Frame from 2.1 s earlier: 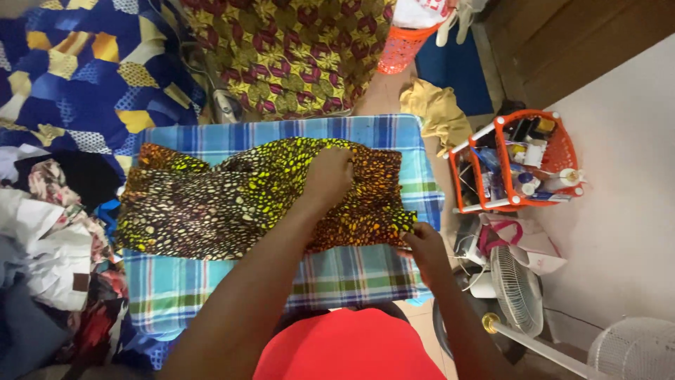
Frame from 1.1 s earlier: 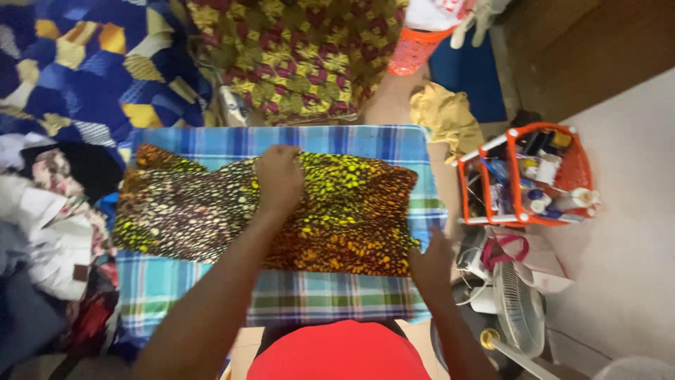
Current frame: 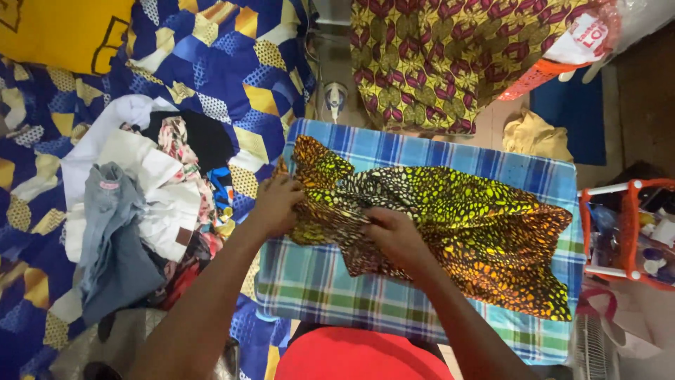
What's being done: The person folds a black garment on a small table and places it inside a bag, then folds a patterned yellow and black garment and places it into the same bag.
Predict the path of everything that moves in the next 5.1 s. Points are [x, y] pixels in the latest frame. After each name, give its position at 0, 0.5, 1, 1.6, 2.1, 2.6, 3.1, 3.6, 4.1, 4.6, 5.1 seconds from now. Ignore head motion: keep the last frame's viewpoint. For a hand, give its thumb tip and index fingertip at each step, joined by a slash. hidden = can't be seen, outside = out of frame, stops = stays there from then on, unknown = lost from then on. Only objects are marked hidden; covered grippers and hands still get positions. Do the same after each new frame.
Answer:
yellow, orange and black patterned garment: [422, 220] [422, 230] [415, 203] [411, 202] [407, 203] [420, 223] [398, 224] [403, 227] [410, 219] [393, 219] [407, 221]
left hand: [293, 207]/[304, 195] [352, 158]/[347, 142] [288, 170]/[291, 161] [289, 184]/[289, 191] [341, 203]/[344, 207] [317, 209]/[321, 199] [294, 226]/[294, 223] [277, 235]/[276, 229] [265, 204]/[270, 190] [225, 198]/[232, 191] [271, 185]/[267, 176]
right hand: [366, 228]/[364, 220] [433, 204]/[428, 200] [530, 216]/[534, 199] [440, 265]/[448, 251] [482, 265]/[486, 268] [559, 219]/[560, 223] [539, 298]/[547, 294] [555, 299]/[582, 291] [395, 264]/[395, 239] [399, 224]/[401, 220] [430, 183]/[421, 177]

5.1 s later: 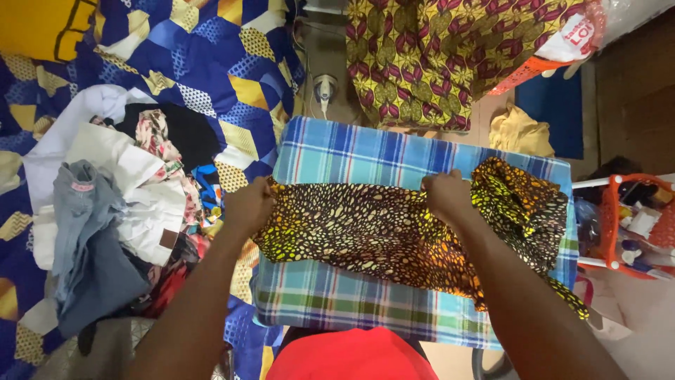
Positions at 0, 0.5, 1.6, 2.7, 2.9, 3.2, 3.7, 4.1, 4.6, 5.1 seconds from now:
yellow, orange and black patterned garment: [413, 234] [423, 226] [400, 223] [418, 233] [413, 235] [414, 233] [413, 241] [408, 243] [441, 252] [411, 240]
left hand: [269, 196]/[264, 187] [260, 215]/[262, 223] [224, 187]/[215, 193] [249, 222]/[248, 227] [237, 223]/[232, 230] [239, 234]/[228, 232] [312, 227]/[301, 214] [517, 240]/[509, 224] [446, 200]/[430, 180] [256, 208]/[249, 198]
right hand: [435, 194]/[425, 187] [375, 229]/[375, 207] [366, 267]/[366, 256] [389, 282]/[384, 267] [386, 280]/[389, 275] [391, 293]/[390, 281] [511, 274]/[530, 252] [517, 287]/[513, 273] [528, 281]/[516, 269] [477, 291]/[475, 275]

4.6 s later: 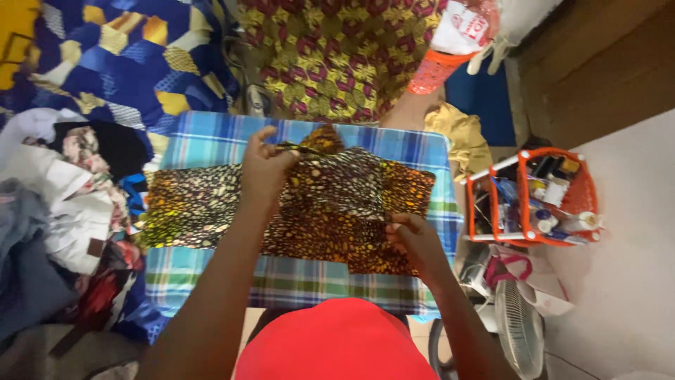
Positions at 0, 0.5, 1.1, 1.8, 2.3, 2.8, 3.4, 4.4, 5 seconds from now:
yellow, orange and black patterned garment: [308, 206] [292, 203] [297, 205] [283, 205] [290, 209] [292, 211] [292, 208] [298, 209] [295, 215]
left hand: [295, 155]/[283, 140] [137, 184]/[130, 176] [154, 210]/[159, 208] [237, 173]/[237, 163] [253, 162]/[253, 162] [251, 172]/[248, 166] [248, 170]/[243, 160] [421, 256]/[424, 246] [413, 283]/[421, 276]
right hand: [396, 225]/[392, 219] [365, 246]/[368, 234] [358, 265]/[368, 244] [408, 200]/[409, 191] [413, 170]/[418, 165] [411, 169]/[417, 170] [424, 184]/[442, 170] [440, 274]/[439, 271] [428, 269]/[428, 265]

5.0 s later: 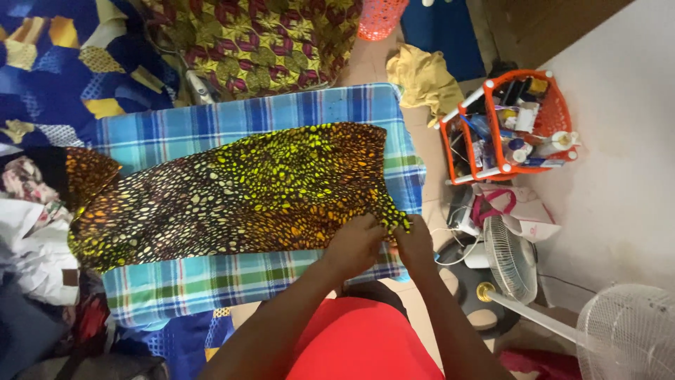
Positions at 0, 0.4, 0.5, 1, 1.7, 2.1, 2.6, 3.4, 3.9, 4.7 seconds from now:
yellow, orange and black patterned garment: [241, 198] [237, 200] [229, 200] [260, 187] [206, 196] [195, 199] [178, 202] [234, 188] [234, 183] [219, 186]
left hand: [375, 244]/[382, 235] [213, 216]/[206, 204] [174, 225]/[160, 214] [141, 241]/[153, 240] [78, 214]/[95, 203] [23, 229]/[38, 218] outside [86, 232]/[82, 246] [98, 215]/[107, 211] [78, 233]/[93, 220]
right hand: [393, 225]/[395, 221] [310, 206]/[317, 179] [273, 217]/[275, 191] [152, 246]/[155, 219] [91, 205]/[99, 206] [189, 169]/[191, 186] [81, 153]/[106, 172] [153, 194]/[158, 183] [249, 159]/[233, 139] [222, 160]/[224, 123]

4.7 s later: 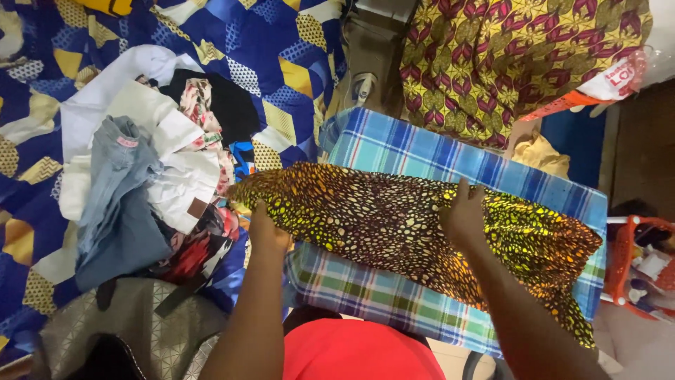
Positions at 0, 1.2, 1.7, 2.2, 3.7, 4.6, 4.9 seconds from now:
yellow, orange and black patterned garment: [427, 232] [430, 233] [440, 236] [437, 235] [512, 286] [518, 287] [502, 282]
left hand: [263, 198]/[273, 189] [275, 191]/[276, 189] [282, 211]/[289, 209] [267, 183]/[271, 176] [502, 301]/[510, 266] [560, 349]/[544, 307] [452, 242]/[457, 226]
right hand: [441, 210]/[463, 180] [366, 245]/[369, 217] [370, 248]/[373, 219] [376, 251]/[378, 222] [535, 281]/[507, 276] [552, 314]/[539, 302] [573, 321]/[568, 302]

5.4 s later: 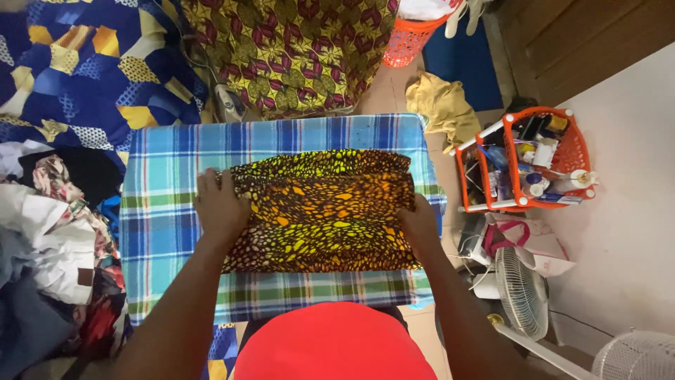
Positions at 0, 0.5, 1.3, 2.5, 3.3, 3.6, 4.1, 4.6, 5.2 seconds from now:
yellow, orange and black patterned garment: [320, 213] [311, 211] [306, 207] [369, 205] [353, 226] [283, 233] [118, 299] [37, 332] outside
left hand: [241, 199]/[225, 172] [219, 193]/[213, 198] [212, 197]/[219, 198] [342, 218]/[326, 205] [316, 235]/[325, 224] [237, 266]/[240, 230] [69, 345]/[78, 316] [42, 370]/outside outside
right hand: [399, 212]/[399, 201] [345, 225]/[361, 196] [293, 218]/[307, 192] [398, 210]/[424, 201] [385, 213]/[371, 221] [315, 224]/[307, 215] [140, 283]/[136, 266] [30, 336]/[28, 321] [14, 379]/outside

